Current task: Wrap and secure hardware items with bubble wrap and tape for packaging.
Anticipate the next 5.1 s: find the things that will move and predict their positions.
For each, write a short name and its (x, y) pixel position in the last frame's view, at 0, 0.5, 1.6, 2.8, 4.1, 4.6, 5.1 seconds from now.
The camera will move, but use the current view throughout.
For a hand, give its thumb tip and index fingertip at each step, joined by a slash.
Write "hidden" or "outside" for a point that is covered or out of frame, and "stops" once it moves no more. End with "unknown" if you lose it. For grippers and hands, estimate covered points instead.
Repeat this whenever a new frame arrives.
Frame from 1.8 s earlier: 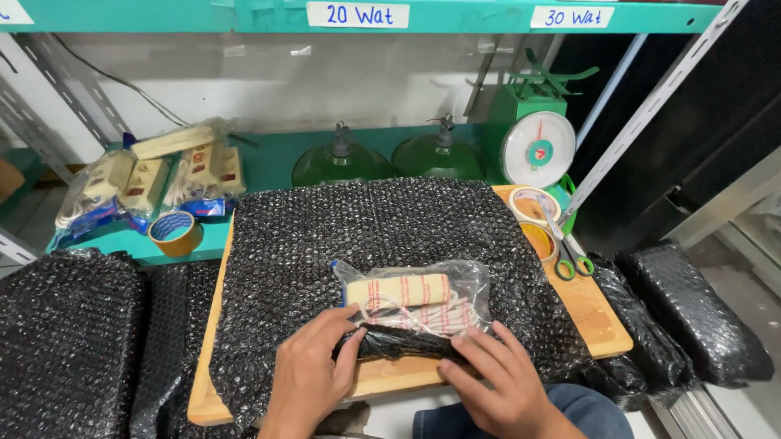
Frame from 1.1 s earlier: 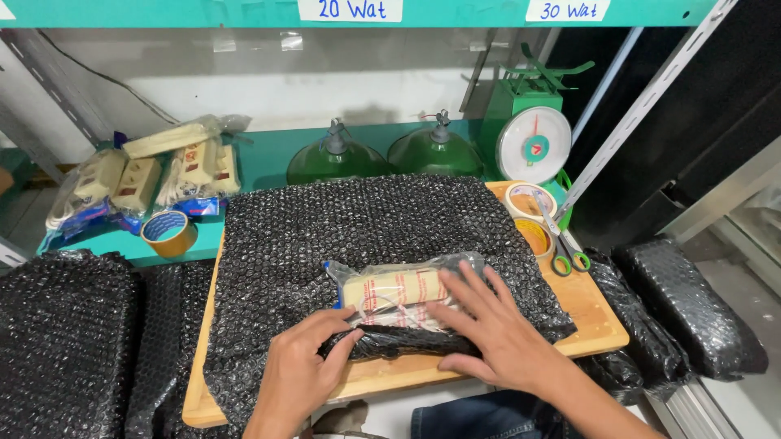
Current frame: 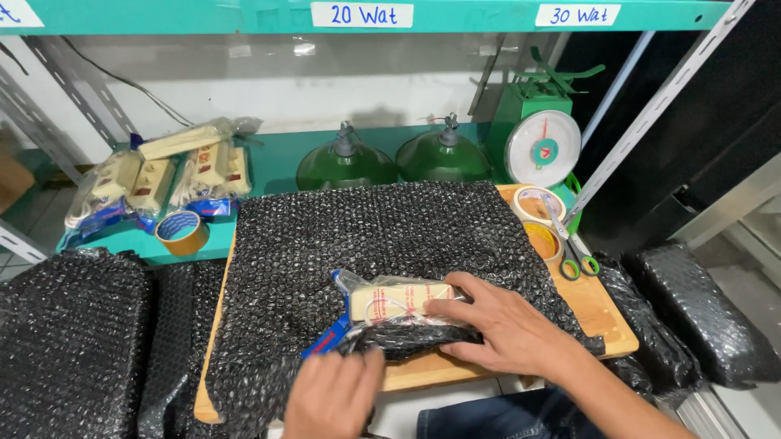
cream power strip in clear bag: (400, 304) (399, 300) (394, 308) (408, 287) hidden hidden hidden
left hand: (388, 376)/(380, 350) (404, 388)/(411, 341) (413, 365)/(390, 316) (387, 293)/(374, 322) (387, 278)/(365, 277) (389, 309)/(359, 262) (382, 283)/(358, 265)
right hand: (445, 346)/(429, 307) (444, 340)/(426, 305) (453, 343)/(431, 317) (425, 354)/(427, 281) (430, 328)/(418, 274) (413, 298)/(427, 263) (428, 252)/(432, 248)

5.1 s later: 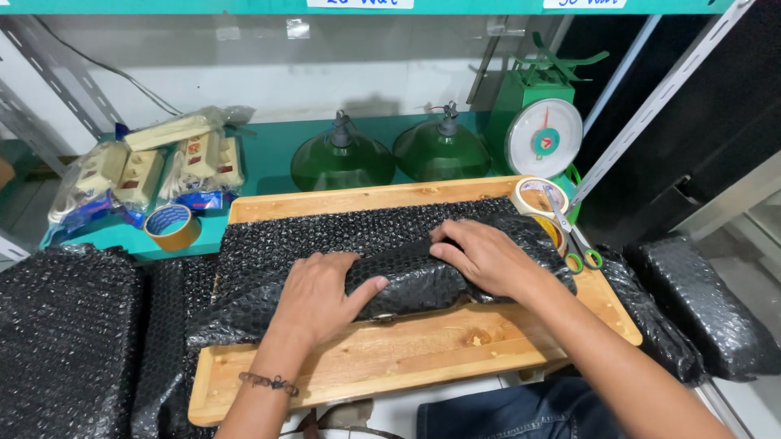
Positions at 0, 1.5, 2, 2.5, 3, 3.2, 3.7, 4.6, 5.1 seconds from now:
black bubble wrap sheet: (390, 271) (404, 294) (396, 285) (378, 292) (374, 281) (376, 278) (381, 271) (395, 296) (392, 273)
left hand: (382, 280)/(357, 261) (388, 332)/(340, 307) (373, 282)/(334, 287) (374, 259)/(336, 295) (334, 244)/(309, 250) (382, 302)/(358, 247) (352, 305)/(360, 242) (345, 321)/(361, 271) (336, 295)/(372, 235)
right hand: (429, 248)/(433, 243) (463, 323)/(458, 279) (447, 278)/(441, 249) (424, 317)/(405, 245) (415, 292)/(408, 244) (414, 279)/(405, 241) (414, 275)/(412, 244) (435, 299)/(423, 278) (428, 264)/(407, 242)

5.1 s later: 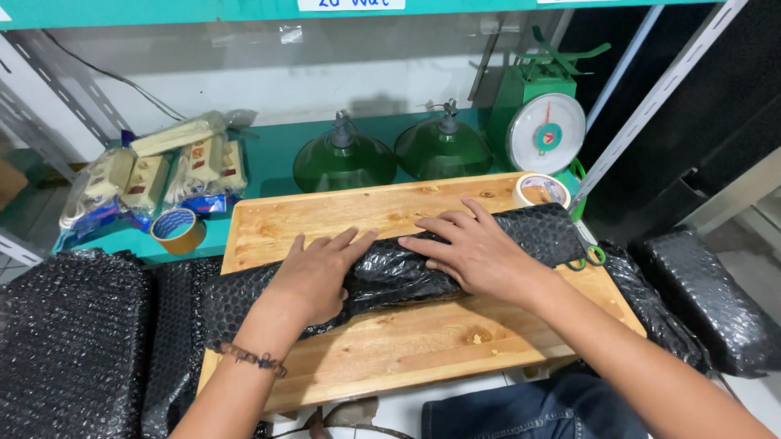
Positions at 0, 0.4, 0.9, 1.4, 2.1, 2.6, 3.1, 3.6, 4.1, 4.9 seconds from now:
black bubble wrap sheet: (390, 272) (388, 267) (381, 251) (390, 271) (390, 270) (391, 255) (386, 260) (383, 254) stops
small piece of clear tape: hidden hidden hidden hidden hidden hidden (471, 29) (467, 24) (467, 13) (412, 255)
left hand: (336, 295)/(370, 234) (384, 312)/(378, 240) (381, 287)/(370, 231) (385, 309)/(386, 248) (392, 305)/(396, 260) (392, 278)/(397, 248) (389, 278)/(397, 252) stops
right hand: (426, 262)/(405, 240) (427, 249)/(400, 230) (424, 276)/(411, 235) (428, 257)/(421, 249) (420, 291)/(415, 261) (416, 270)/(412, 246) (463, 81)/(462, 84) (470, 14)/(470, 31) (467, 23)/(469, 42) (420, 270)/(434, 258)

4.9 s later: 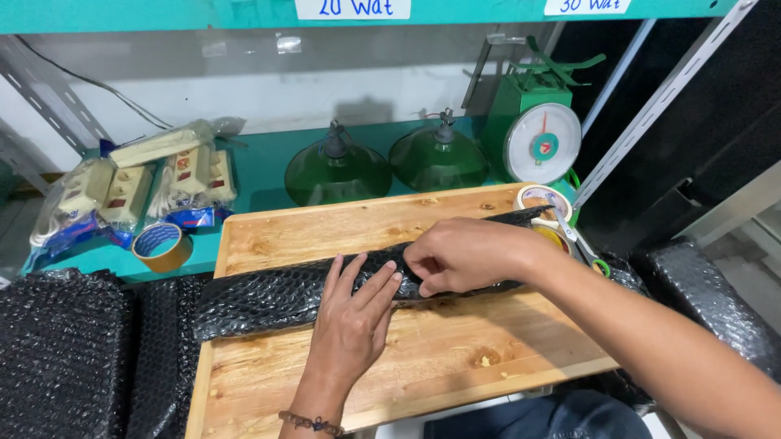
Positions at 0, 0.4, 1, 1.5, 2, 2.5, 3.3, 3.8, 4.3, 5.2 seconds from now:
left hand: (393, 298)/(401, 277) (392, 298)/(399, 277) (392, 298)/(400, 277) (391, 298)/(400, 277) (392, 298)/(400, 277) (393, 300)/(400, 279) (363, 284)/(372, 264) (378, 273)/(355, 234) (410, 301)/(375, 245) (410, 319)/(375, 248)
right hand: (425, 293)/(440, 281) (423, 280)/(424, 269) (423, 277)/(413, 261) (413, 269)/(425, 258) (413, 268)/(425, 261) (405, 287)/(404, 242) (432, 318)/(437, 262) (404, 311)/(409, 268) (440, 288)/(422, 276) (421, 348)/(411, 320)

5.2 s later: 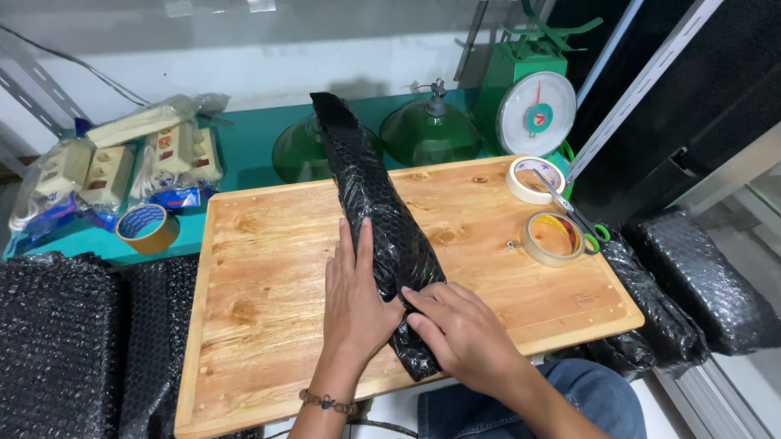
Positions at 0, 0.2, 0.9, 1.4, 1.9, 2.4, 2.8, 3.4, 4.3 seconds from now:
black bubble wrap sheet: (388, 238) (387, 237) (390, 242) (388, 242) (388, 242) (389, 241) (389, 240) (384, 234) (381, 224)
left hand: (403, 291)/(366, 219) (399, 295)/(367, 223) (376, 324)/(404, 304) (378, 324)/(402, 307) (373, 324)/(402, 303) (365, 324)/(405, 300) (365, 318)/(403, 299) (390, 330)/(410, 305) (432, 333)/(417, 304)
right hand: (414, 317)/(403, 290) (413, 331)/(405, 295) (445, 354)/(457, 349) (432, 353)/(445, 360) (434, 383)/(412, 341) (432, 394)/(415, 339) (408, 385)/(403, 342) (428, 347)/(430, 345) (423, 287)/(436, 303)

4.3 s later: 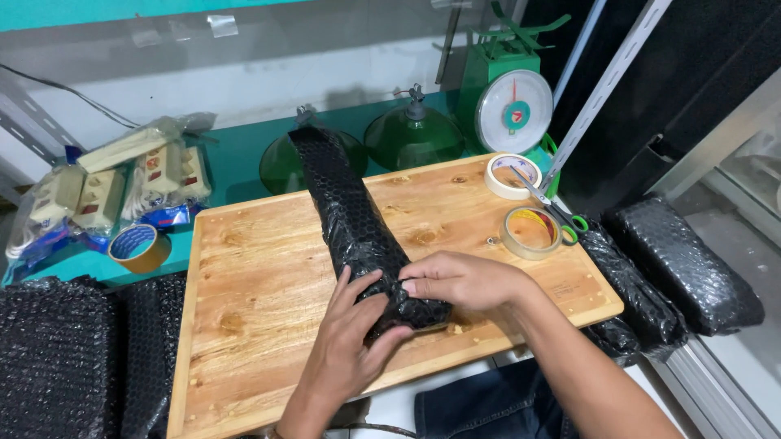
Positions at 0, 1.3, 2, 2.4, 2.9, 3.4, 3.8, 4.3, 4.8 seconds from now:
black bubble wrap sheet: (360, 232) (358, 230) (356, 224) (354, 217) (345, 213) (358, 221) stops
left hand: (415, 335)/(400, 308) (371, 257)/(360, 223) (361, 248)/(342, 266) (360, 259)/(318, 247) (334, 247)/(308, 244) (328, 255)/(307, 247) (336, 262)/(306, 247) stops
right hand: (404, 291)/(418, 305) (396, 256)/(386, 268) (386, 257)/(395, 246) (366, 255)/(373, 245) (350, 244)/(374, 238) (348, 259)/(361, 252) (349, 259)/(361, 252) (370, 215)/(372, 219) outside/(444, 13)

